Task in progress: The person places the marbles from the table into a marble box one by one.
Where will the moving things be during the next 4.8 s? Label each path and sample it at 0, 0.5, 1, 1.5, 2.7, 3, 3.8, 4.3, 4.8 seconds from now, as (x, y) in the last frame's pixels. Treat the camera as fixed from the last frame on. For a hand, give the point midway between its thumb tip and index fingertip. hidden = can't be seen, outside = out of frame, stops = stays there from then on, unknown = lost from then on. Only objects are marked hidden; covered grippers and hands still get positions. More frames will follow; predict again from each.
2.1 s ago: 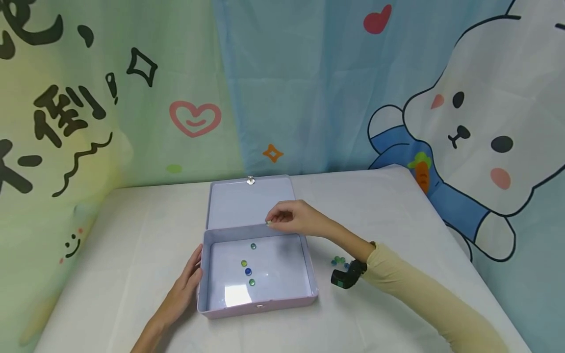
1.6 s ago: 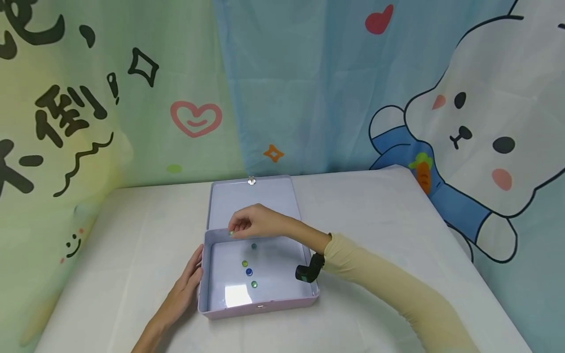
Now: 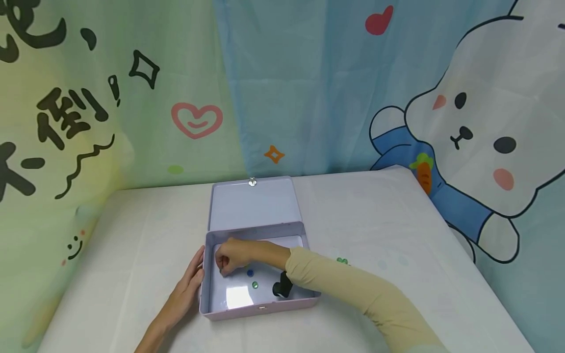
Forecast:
clear yellow-green marble: (224, 275) (254, 280) stops
dark blue marble: hidden hidden (354, 274) (354, 274) (356, 273) (356, 273) (346, 241) (306, 224) (254, 223)
right hand: (231, 270) (239, 254) (305, 239) (362, 266) (360, 273) (360, 272) (350, 241) (311, 225) (263, 225)

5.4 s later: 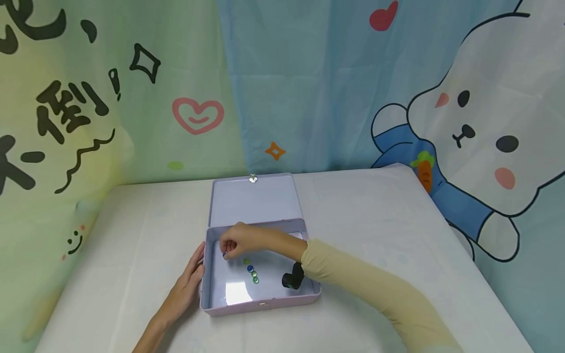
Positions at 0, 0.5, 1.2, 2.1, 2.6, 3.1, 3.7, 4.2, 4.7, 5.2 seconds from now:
dark blue marble: (224, 254) (221, 270) (222, 271) (248, 266) stops
light blue marble: (349, 265) (349, 265) (349, 265) (349, 265) (349, 265) (349, 265) (349, 264) (350, 264) (351, 262) (348, 252)
right hand: (234, 254) (231, 269) (231, 267) (254, 233) (318, 225) (353, 253) (355, 263) (356, 264) (357, 262) (354, 251)

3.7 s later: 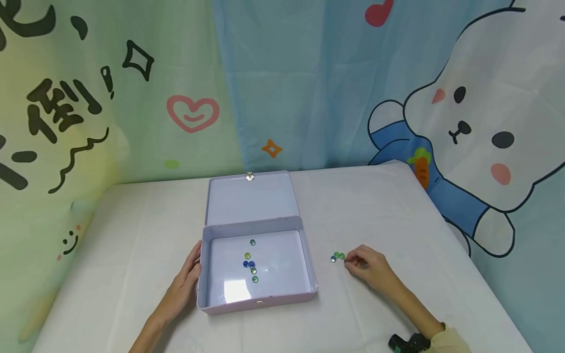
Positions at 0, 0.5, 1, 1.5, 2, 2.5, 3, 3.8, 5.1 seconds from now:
light blue marble: (346, 261) (347, 261) (348, 259) (345, 249) (313, 224) (247, 220) (219, 242) (219, 265) (246, 255)
right hand: (352, 261) (353, 261) (354, 259) (350, 249) (320, 224) (258, 222) (230, 242) (228, 263) (267, 215)

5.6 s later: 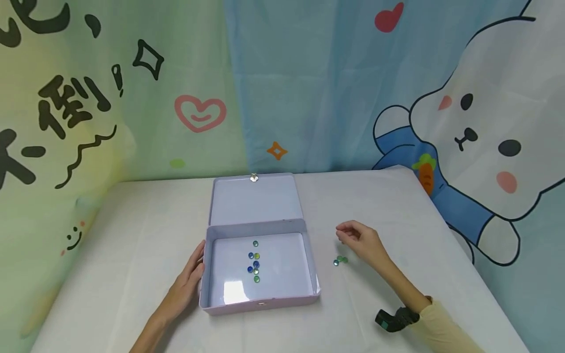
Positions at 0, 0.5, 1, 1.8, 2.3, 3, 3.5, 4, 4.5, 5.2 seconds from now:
green marble: (344, 260) (345, 259) (345, 258) (349, 247) (327, 230) (248, 230) (221, 256) (218, 266) (218, 266) (265, 287)
right hand: (342, 231) (352, 259) (351, 259) (354, 246) (333, 230) (258, 230) (231, 255) (229, 265) (228, 262) (252, 240)

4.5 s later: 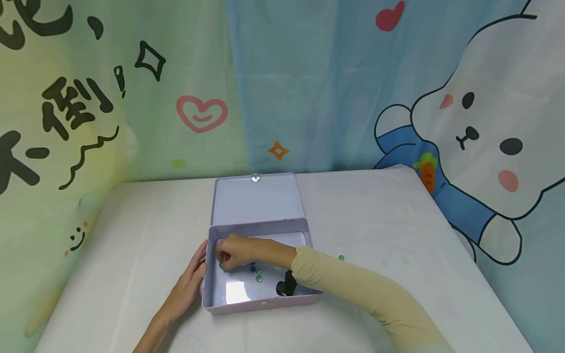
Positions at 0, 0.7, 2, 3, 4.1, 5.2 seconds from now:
green marble: (221, 266) (266, 282) stops
green marble: (342, 258) hidden (342, 257) (342, 257) (326, 228) (238, 243)
right hand: (230, 262) (254, 239) (350, 255) (349, 256) (332, 227) (248, 244)

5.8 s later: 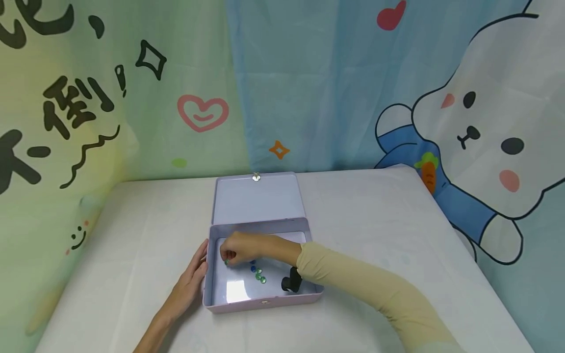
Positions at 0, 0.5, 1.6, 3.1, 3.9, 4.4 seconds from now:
green marble: (226, 263) (228, 265) (254, 266) stops
right hand: (236, 261) (237, 264) (294, 223) (345, 260) stops

